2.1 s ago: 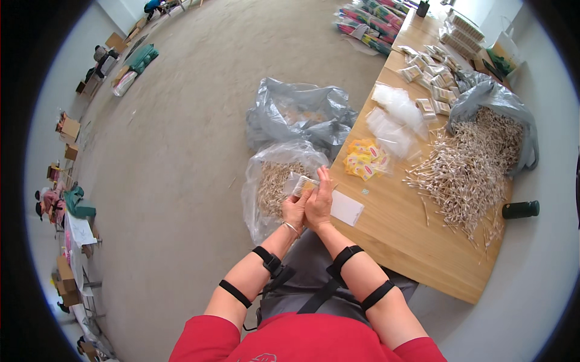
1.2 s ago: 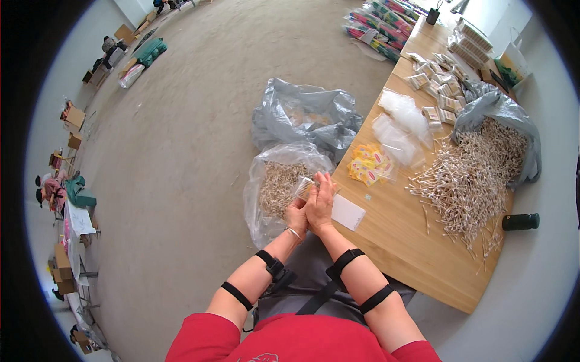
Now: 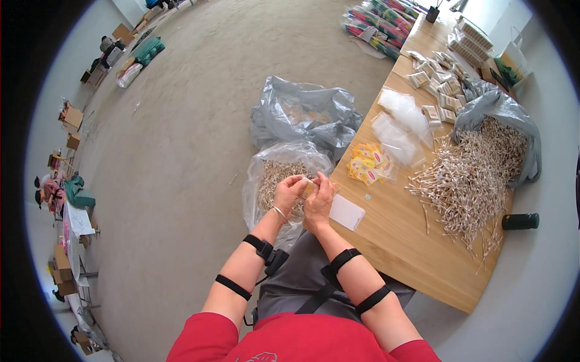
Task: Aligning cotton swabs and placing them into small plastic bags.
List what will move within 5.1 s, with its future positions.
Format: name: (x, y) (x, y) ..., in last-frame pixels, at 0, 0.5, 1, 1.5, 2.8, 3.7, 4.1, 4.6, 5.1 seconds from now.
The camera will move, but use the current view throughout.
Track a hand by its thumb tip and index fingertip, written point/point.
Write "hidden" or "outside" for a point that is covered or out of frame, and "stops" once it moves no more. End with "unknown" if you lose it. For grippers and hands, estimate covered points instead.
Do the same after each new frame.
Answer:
small clear packet of cotton swabs: (307, 186) (307, 189) (306, 185) (306, 184) (357, 214) (363, 238) (361, 240) (362, 243) (371, 241)
left hand: (305, 180)/(305, 176) (300, 181)/(306, 182) (310, 185)/(311, 183) (313, 180)/(315, 185) (360, 208)/(361, 200) (372, 251)/(376, 246) (368, 251)/(373, 244) (365, 252)/(366, 248) (372, 248)/(376, 241)
right hand: (316, 183)/(319, 172) (317, 186)/(319, 173) (317, 186)/(320, 172) (315, 187)/(326, 169) (373, 198)/(370, 202) (381, 249)/(378, 241) (375, 252)/(374, 250) (384, 249)/(388, 239) (389, 243)/(387, 237)

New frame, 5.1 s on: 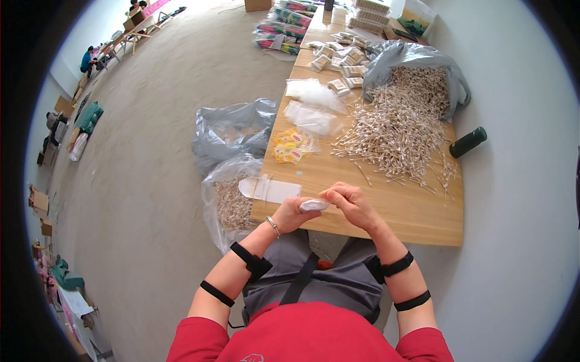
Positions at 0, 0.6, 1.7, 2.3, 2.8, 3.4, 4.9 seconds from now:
left hand: (319, 214)/(321, 208) (319, 203)/(318, 193) (313, 200)/(315, 196) (315, 201)/(316, 194) (315, 204)/(314, 197) (313, 202)/(318, 198) (314, 198)/(313, 195)

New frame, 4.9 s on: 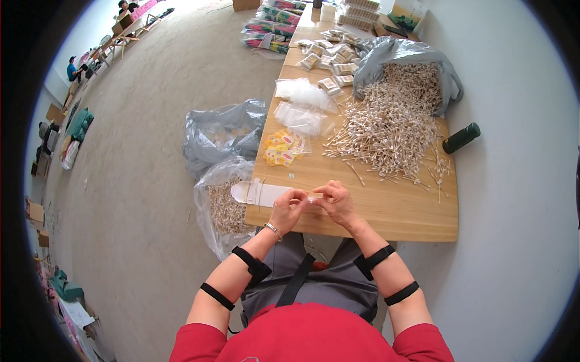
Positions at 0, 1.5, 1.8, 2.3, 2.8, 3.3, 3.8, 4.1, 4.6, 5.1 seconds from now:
small clear packet of cotton swabs: (313, 202) (323, 64) stops
small empty clear plastic bag: hidden hidden (307, 128) (312, 152) (270, 190) (242, 179) (222, 181) (223, 185) (229, 193) (232, 194)
left hand: (307, 200)/(306, 198) (289, 204)/(289, 204) (288, 211)/(288, 209) (291, 204)/(287, 196) (273, 196)/(269, 195) (244, 195)/(235, 197) (225, 194)/(218, 193) (226, 196)/(225, 197) (242, 200)/(237, 199) (241, 199)/(237, 198)
right hand: (315, 201)/(317, 197) (334, 136)/(339, 129) (324, 135)/(332, 118) (318, 146)/(324, 137) (276, 186)/(282, 176) (254, 196)/(255, 194) (237, 181)/(239, 181) (236, 184)/(238, 184) (245, 184)/(246, 181) (248, 183)/(248, 183)

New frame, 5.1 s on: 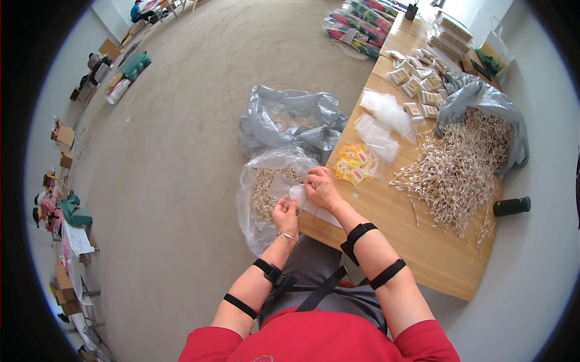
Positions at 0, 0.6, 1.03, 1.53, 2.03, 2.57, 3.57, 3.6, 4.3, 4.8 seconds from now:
bunch of loose cotton swabs: hidden hidden hidden (425, 200) (377, 210) (391, 212) (392, 214) (392, 214) (384, 216) (377, 217)
left hand: (293, 198)/(289, 195) (299, 203)/(288, 197) (303, 207)/(286, 186) (363, 225)/(374, 208) (368, 225)/(375, 206) (375, 218)/(385, 203) (381, 217)/(389, 210) (381, 217)/(388, 210) (377, 216)/(377, 210) (362, 214)/(367, 203)
right hand: (306, 185)/(306, 185) (307, 187)/(308, 185) (333, 186)/(335, 179) (413, 199)/(429, 189) (383, 221)/(385, 208) (411, 219)/(414, 214) (409, 217)/(411, 216) (409, 217)/(411, 216) (398, 217)/(400, 215) (393, 220)/(395, 218)

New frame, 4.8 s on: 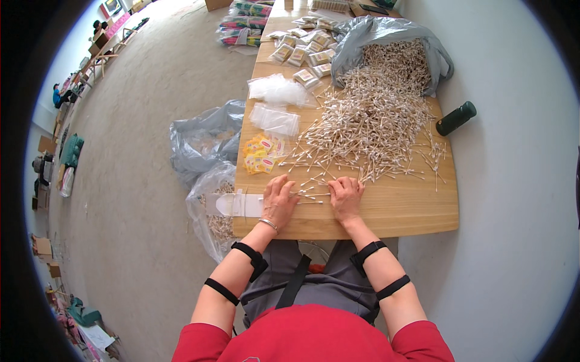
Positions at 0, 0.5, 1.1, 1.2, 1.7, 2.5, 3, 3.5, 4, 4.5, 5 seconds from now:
bunch of loose cotton swabs: (310, 192) (293, 193) (279, 193) (281, 194) (302, 202) (298, 203) (302, 205) (300, 207) (303, 201) (300, 201) (287, 207)
left hand: (294, 196)/(293, 184) (281, 202)/(278, 187) (280, 196)/(279, 194) (282, 197)/(280, 197) (298, 205)/(296, 198) (294, 205)/(292, 201) (297, 209)/(295, 194) (298, 212)/(299, 204) (299, 210)/(292, 188) (300, 208)/(295, 188) (272, 196)/(272, 182)
right hand: (330, 187)/(331, 185) (304, 201)/(303, 187) (328, 200)/(329, 195) (329, 199)/(330, 195) (310, 206)/(310, 197) (337, 199)/(337, 197) (326, 200)/(322, 190) (336, 193)/(335, 186) (322, 201)/(318, 187) (323, 184)/(316, 168) (285, 234)/(298, 200)

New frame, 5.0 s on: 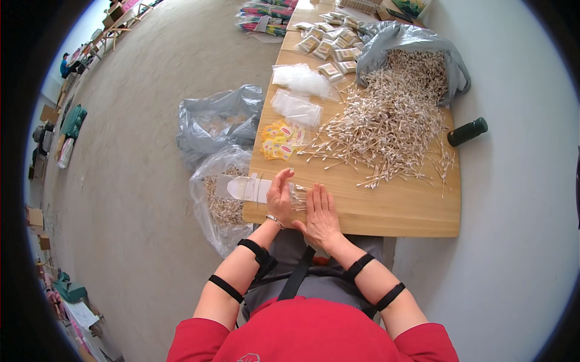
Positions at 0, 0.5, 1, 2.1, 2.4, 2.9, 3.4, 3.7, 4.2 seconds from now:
bunch of loose cotton swabs: (300, 196) (301, 191) (301, 187) (308, 193) (307, 189) (306, 193) (306, 188) (307, 189) (311, 189)
left hand: (286, 183)/(287, 169) (287, 181)/(289, 169) (285, 178)/(285, 165) (293, 181)/(297, 169) (293, 181)/(298, 169) (291, 178)/(297, 167) (289, 179)/(295, 168) (293, 179)/(302, 169) (291, 179)/(296, 167)
right hand: (294, 223)/(311, 190) (297, 212)/(310, 180) (306, 198)/(315, 172) (313, 203)/(323, 178) (300, 209)/(316, 178) unknown

